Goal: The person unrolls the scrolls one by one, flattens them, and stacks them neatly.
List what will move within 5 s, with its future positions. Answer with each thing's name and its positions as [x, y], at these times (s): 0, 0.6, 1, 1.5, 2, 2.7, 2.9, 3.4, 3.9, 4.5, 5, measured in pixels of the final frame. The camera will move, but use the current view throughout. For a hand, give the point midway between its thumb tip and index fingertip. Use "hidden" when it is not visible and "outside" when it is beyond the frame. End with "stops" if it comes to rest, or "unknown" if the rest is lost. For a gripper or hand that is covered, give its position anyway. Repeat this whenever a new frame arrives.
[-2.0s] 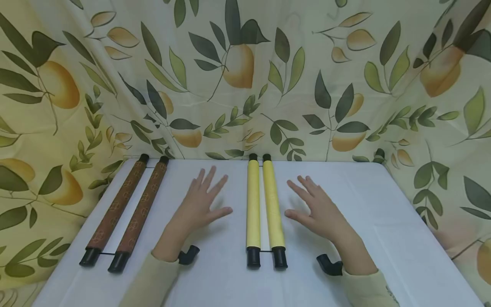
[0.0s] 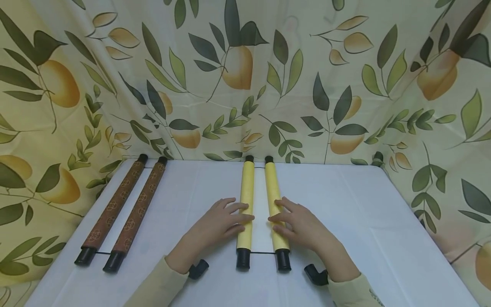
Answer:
left hand: [258, 223] [256, 223] [255, 222] [253, 220] [251, 219] [248, 218] [248, 216] [245, 217] [245, 215] [243, 214] [239, 214]
right hand: [280, 224] [282, 224] [282, 223] [284, 222] [288, 223] [292, 221] [293, 222] [295, 222] [296, 220] [299, 220] [299, 218]

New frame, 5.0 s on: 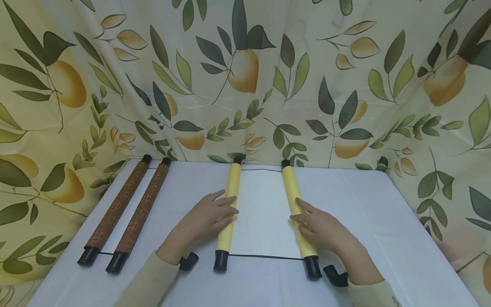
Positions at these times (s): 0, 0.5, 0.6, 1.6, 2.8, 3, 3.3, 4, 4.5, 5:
left hand: [243, 216] [243, 218] [243, 218] [238, 220] [231, 219] [230, 219] [229, 219] [224, 220] [222, 219] [219, 219]
right hand: [303, 222] [304, 224] [305, 223] [308, 228] [316, 230] [318, 229] [319, 232] [322, 232] stops

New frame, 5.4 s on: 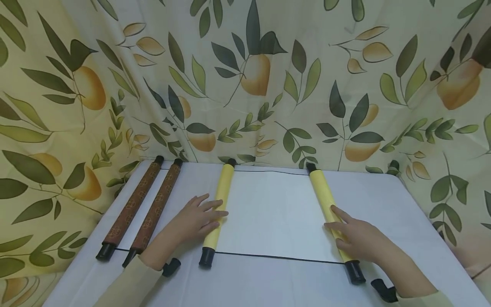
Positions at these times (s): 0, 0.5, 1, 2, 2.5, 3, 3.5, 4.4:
left hand: [231, 218] [230, 218] [227, 218] [225, 216] [220, 214] [217, 215] [214, 217] [211, 217]
right hand: [338, 234] [340, 233] [340, 234] [342, 233] [339, 234] [340, 229] [341, 229] [348, 229]

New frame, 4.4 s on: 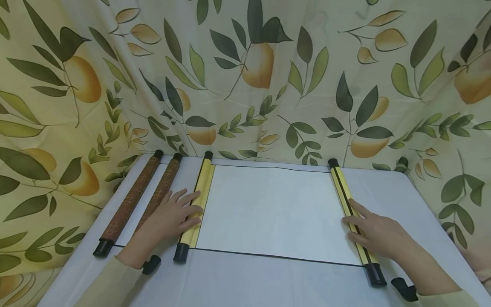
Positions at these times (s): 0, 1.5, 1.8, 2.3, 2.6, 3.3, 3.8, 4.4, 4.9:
brown patterned scroll with black end caps: [143, 201] [143, 201] [143, 201] [143, 201] [143, 201] [144, 203] [146, 206] [161, 201] [204, 203]
left hand: [210, 215] [207, 214] [191, 210] [137, 198] [129, 199] [148, 197] [151, 203] [165, 196] [210, 194]
right hand: [353, 229] [363, 230] [335, 219] [249, 213] [204, 204] [164, 201] [153, 204] [168, 197] [212, 197]

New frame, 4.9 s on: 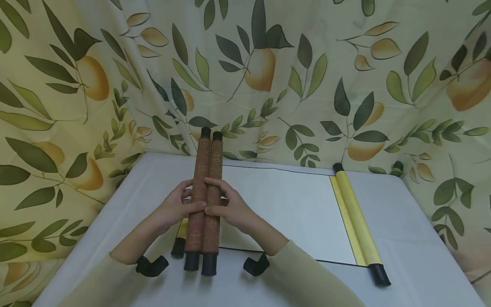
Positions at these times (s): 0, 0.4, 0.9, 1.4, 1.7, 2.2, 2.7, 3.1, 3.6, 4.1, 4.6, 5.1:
brown patterned scroll with black end caps: [206, 199] [242, 199] [267, 196] [266, 194] [265, 193] [266, 193] [266, 191] [266, 189] [265, 189] [265, 188] [262, 187] [261, 186]
left hand: [212, 191] [247, 192] [267, 186] [263, 185] [260, 183] [259, 182] [256, 180] [254, 178] [251, 176] [249, 175] [246, 171] [243, 170]
right hand: [214, 194] [251, 195] [279, 188] [279, 190] [280, 189] [281, 189] [285, 188] [287, 187] stops

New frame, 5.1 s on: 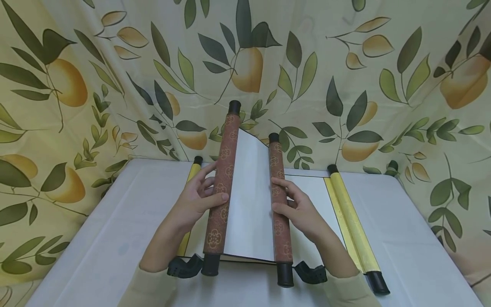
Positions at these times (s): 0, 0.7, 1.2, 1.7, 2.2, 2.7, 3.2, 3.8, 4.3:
left hand: [232, 177] [228, 175] [225, 174] [223, 172] [221, 172] [218, 171] [216, 170] [213, 169] [210, 168]

